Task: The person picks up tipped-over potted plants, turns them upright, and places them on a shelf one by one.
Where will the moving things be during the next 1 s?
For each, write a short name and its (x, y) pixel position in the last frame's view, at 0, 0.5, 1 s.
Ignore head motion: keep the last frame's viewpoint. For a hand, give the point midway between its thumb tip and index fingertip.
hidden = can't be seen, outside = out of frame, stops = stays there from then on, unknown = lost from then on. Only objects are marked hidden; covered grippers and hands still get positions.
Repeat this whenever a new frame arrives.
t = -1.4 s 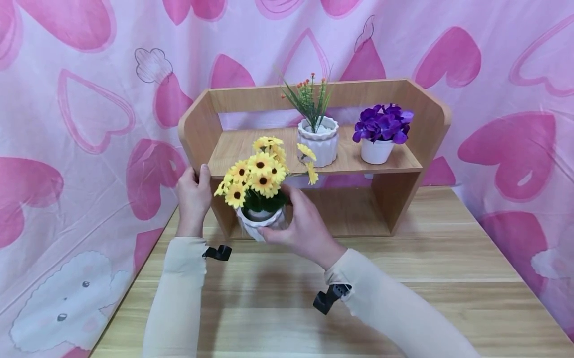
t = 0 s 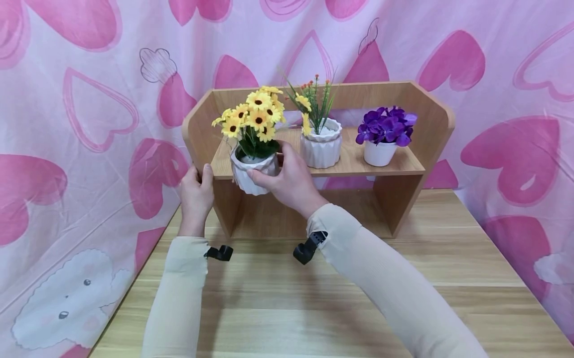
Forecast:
yellow flowers in a white pot: (255, 145) (254, 135) (253, 127)
right hand: (260, 156) (258, 144) (259, 137)

